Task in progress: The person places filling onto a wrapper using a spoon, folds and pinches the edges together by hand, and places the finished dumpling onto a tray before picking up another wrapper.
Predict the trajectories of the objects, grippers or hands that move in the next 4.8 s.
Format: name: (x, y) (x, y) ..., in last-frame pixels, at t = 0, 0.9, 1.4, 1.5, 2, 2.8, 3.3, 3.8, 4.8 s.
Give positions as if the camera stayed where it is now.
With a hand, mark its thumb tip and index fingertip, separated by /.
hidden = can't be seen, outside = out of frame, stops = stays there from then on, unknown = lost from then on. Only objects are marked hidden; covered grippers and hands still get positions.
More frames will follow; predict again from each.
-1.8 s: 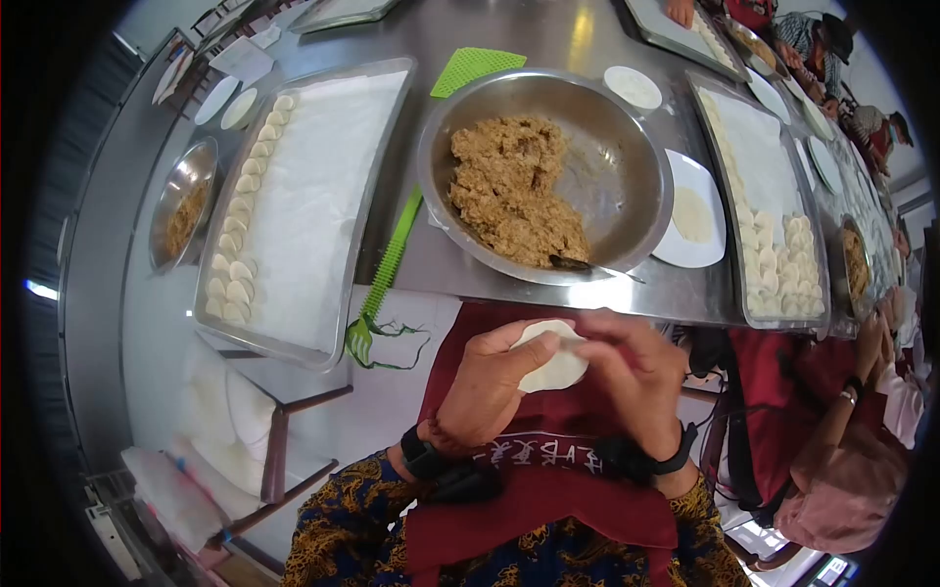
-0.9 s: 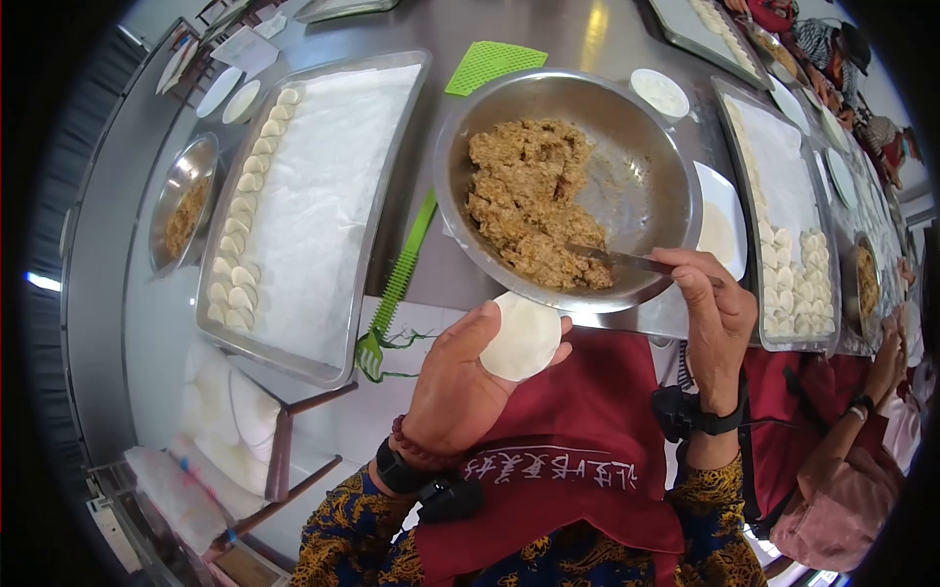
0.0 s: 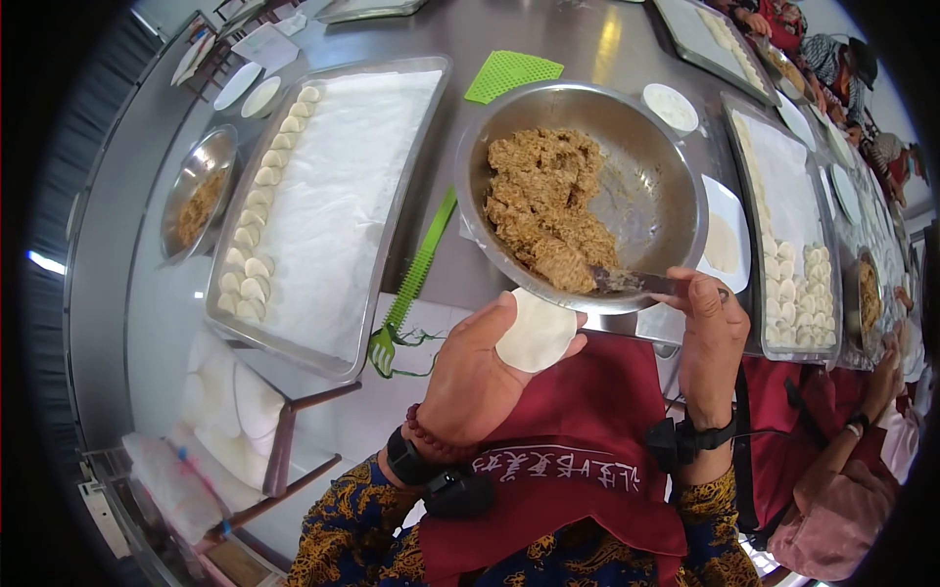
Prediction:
round dough wrapper / dumpling: (536, 330) (525, 341) (533, 334) (535, 334) (524, 336) (513, 343) (516, 345) (516, 338) (574, 368)
flat metal filling spoon: (649, 283) (641, 286) (628, 293) (628, 292) (633, 301) (544, 378) (552, 372) (585, 362) (622, 298)
left hand: (507, 296)/(552, 291) (488, 303)/(542, 306) (500, 296)/(551, 295) (496, 293)/(551, 293) (484, 298)/(542, 299) (474, 307)/(538, 311) (463, 309)/(537, 313) (469, 299)/(536, 301) (527, 316)/(595, 327)
right hand: (695, 280)/(670, 276) (685, 305)/(672, 290) (655, 298)/(643, 285) (654, 297)/(641, 286) (689, 303)/(667, 288) (566, 459)/(564, 441) (587, 429)/(583, 424) (628, 417)/(631, 406) (600, 402)/(608, 382)

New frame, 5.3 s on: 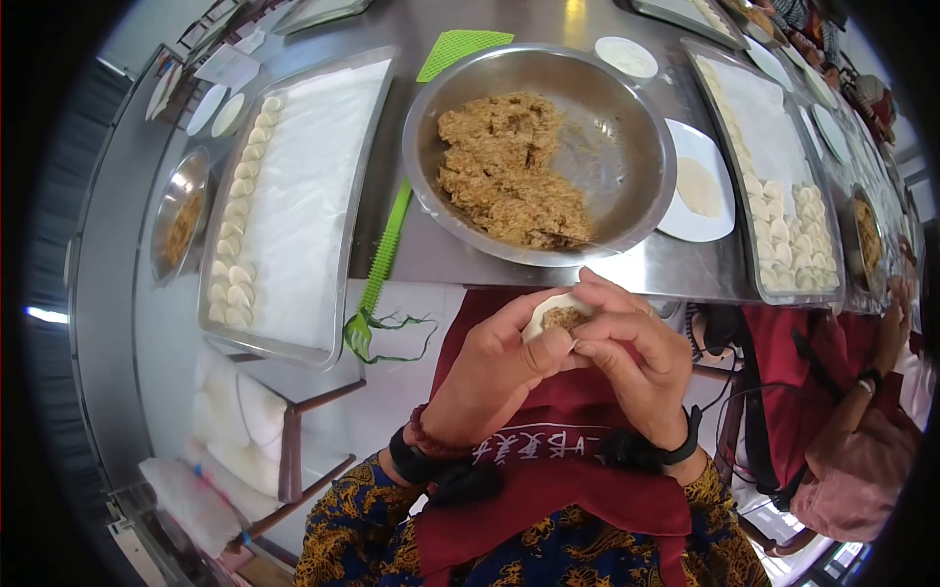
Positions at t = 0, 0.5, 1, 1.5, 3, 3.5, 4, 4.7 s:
round dough wrapper / dumpling: (560, 320) (564, 326) (565, 313) (580, 319) (590, 345) (584, 375) (576, 348) (589, 337)
left hand: (558, 324)/(578, 290) (569, 333)/(580, 295) (537, 317)/(566, 282) (554, 329)/(580, 278) (599, 357)/(607, 303) (575, 348)/(601, 327) (540, 324)/(584, 316) (560, 344)/(562, 328)
right hand: (582, 343)/(581, 331) (587, 320)/(584, 308) (590, 336)/(590, 286) (614, 323)/(593, 291) (606, 350)/(604, 331) (598, 370)/(595, 357) (597, 353)/(600, 345) (609, 338)/(611, 334)

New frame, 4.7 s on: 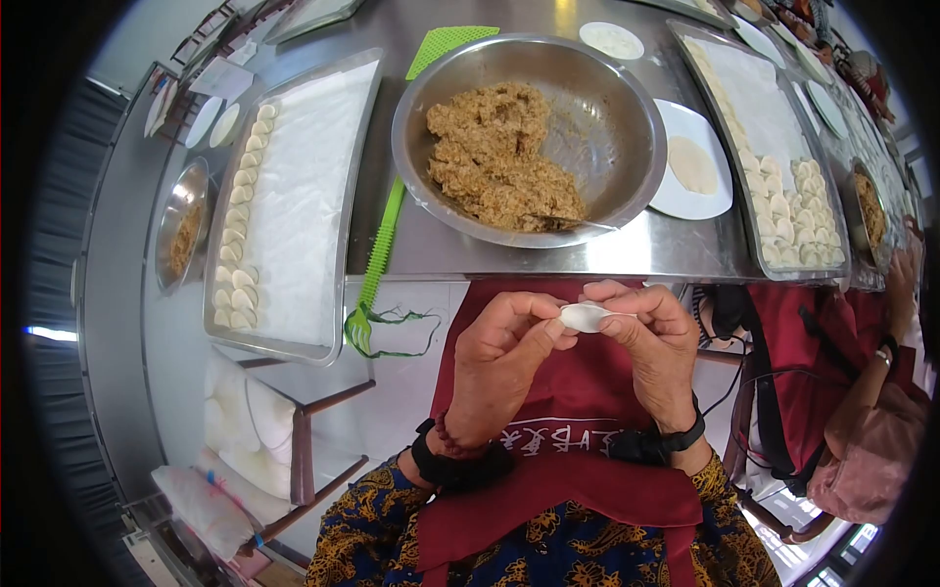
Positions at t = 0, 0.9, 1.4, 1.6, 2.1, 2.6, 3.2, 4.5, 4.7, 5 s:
round dough wrapper / dumpling: (585, 317) (589, 316) (553, 326) (546, 329) (549, 344) (542, 333) (555, 338) (557, 332) (569, 321) (565, 321)
left hand: (555, 325)/(557, 309) (562, 333)/(567, 313) (515, 285)/(582, 293) (518, 284)/(583, 287) (537, 299)/(583, 295) (516, 281)/(585, 295) (535, 295)/(584, 297) stops
right hand: (605, 317)/(607, 313) (605, 313)/(610, 306) (576, 329)/(576, 321) (564, 334)/(565, 319) (558, 348)/(563, 319) (563, 341)/(559, 325) (564, 340)/(563, 318) (566, 332)/(565, 316) (572, 319)/(574, 313) (569, 323)/(568, 313)

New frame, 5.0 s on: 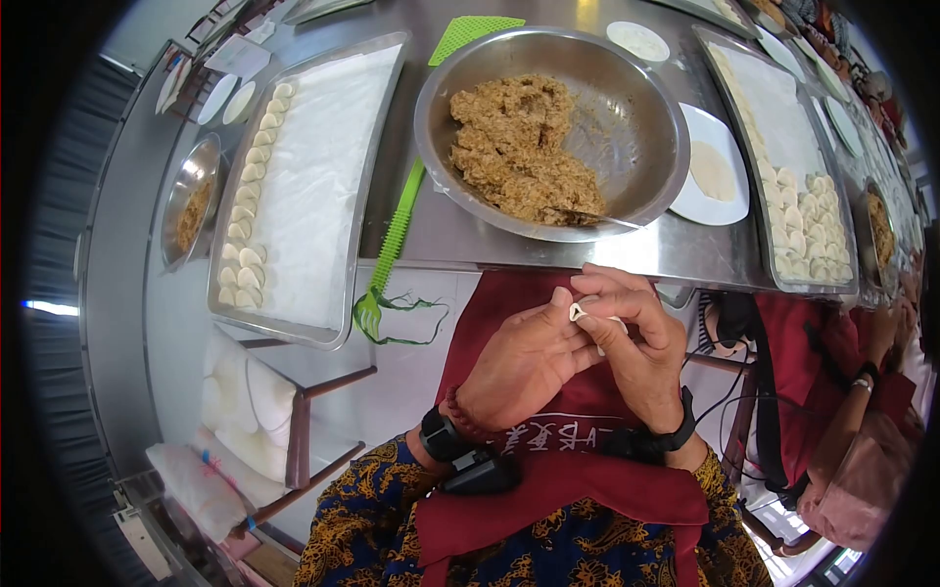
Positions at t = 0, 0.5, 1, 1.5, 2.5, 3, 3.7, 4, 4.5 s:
left hand: (555, 287)/(607, 294) (567, 299)/(603, 303) (537, 275)/(601, 285) (536, 276)/(603, 286) (528, 271)/(603, 287) (530, 272)/(608, 292) (540, 282)/(608, 293) (544, 285)/(605, 285) (547, 287)/(607, 287)
right hand: (587, 319)/(586, 309) (582, 329)/(581, 318) (578, 335)/(568, 317) (579, 336)/(571, 323) (589, 325)/(581, 315) (594, 326)/(586, 313) (593, 322)/(589, 302) (584, 343)/(582, 305) (583, 342)/(591, 288)

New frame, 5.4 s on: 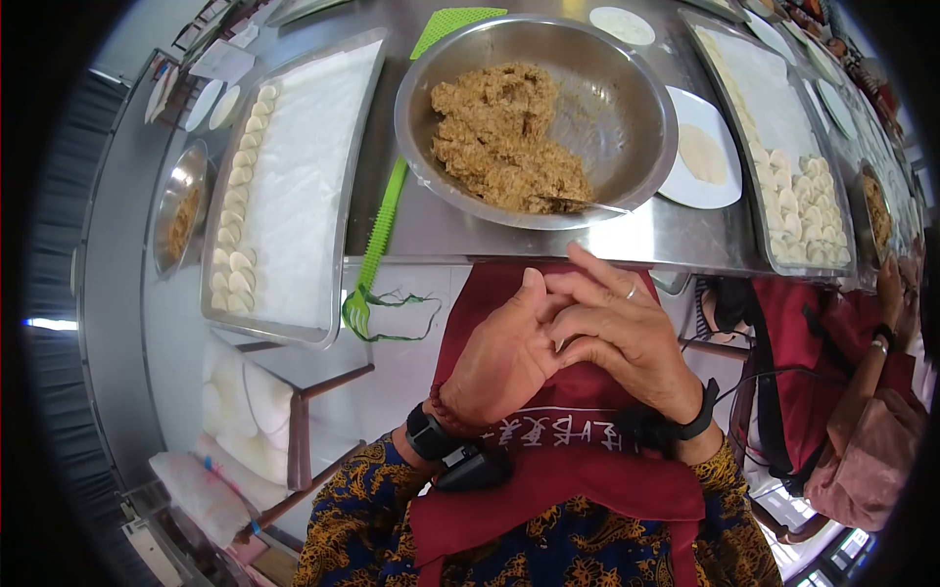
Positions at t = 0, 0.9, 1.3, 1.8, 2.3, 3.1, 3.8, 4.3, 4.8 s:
round dough wrapper / dumpling: hidden (564, 330) (711, 242) (802, 136) (771, 137) (773, 138) (776, 138) (776, 138) hidden
round dough wrapper: (701, 153) (701, 153) (701, 153) (701, 153) (701, 153) (701, 153) (688, 139) (683, 230) (551, 290)
left hand: (519, 267)/(589, 277) (519, 264)/(589, 285) (445, 283)/(514, 304) (403, 299)/(459, 305) (452, 283)/(495, 288) (461, 265)/(507, 269) (524, 255)/(559, 257) (553, 247)/(593, 269) (533, 270)/(568, 259)
right hand: (565, 349)/(566, 334) (584, 335)/(573, 325) (725, 244)/(713, 237) (804, 131)/(797, 129) (772, 135)/(768, 133) (750, 129)/(750, 112) (697, 148)/(697, 137) (723, 209)/(701, 208) (652, 252)/(647, 234)

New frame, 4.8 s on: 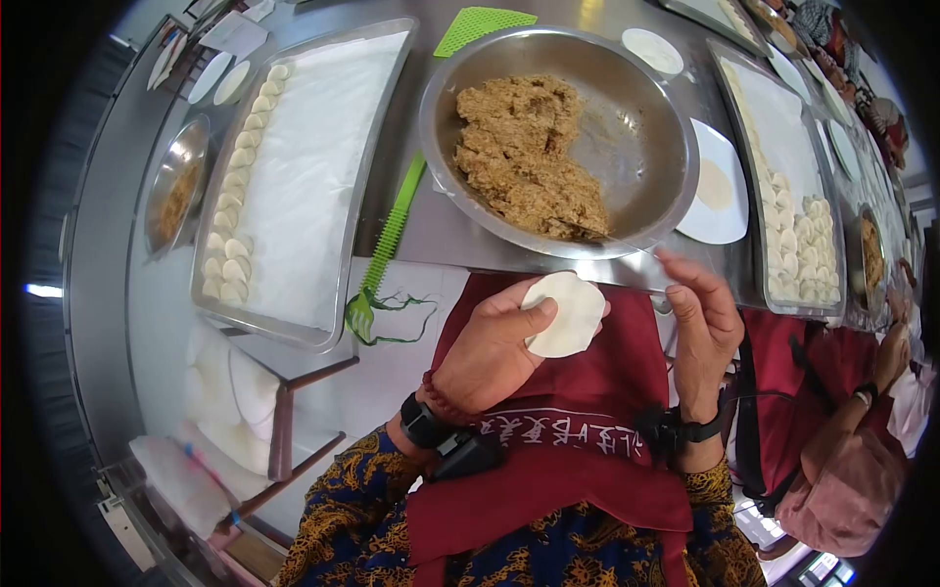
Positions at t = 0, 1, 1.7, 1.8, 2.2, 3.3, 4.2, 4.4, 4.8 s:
flat metal filling spoon: (615, 241) (621, 201) (631, 228) (628, 229) (620, 255) (522, 319) (530, 328) (597, 262) (590, 243)
round dough wrapper: (564, 314) (517, 292) (514, 287) (509, 289) (508, 287) (490, 288) (491, 289) (495, 289) (520, 294)
left hand: (552, 296)/(584, 286) (497, 269)/(532, 257) (487, 263)/(524, 248) (480, 266)/(520, 253) (457, 250)/(517, 241) (431, 255)/(501, 252) (440, 257)/(508, 253) (437, 256)/(508, 248) (501, 267)/(538, 262)
right hand: (665, 288)/(662, 270) (668, 211)/(653, 200) (658, 224)/(635, 222) (661, 224)/(638, 220) (671, 248)/(638, 238) (559, 377)/(556, 352) (563, 380)/(563, 356) (644, 343)/(647, 312) (610, 251)/(608, 239)

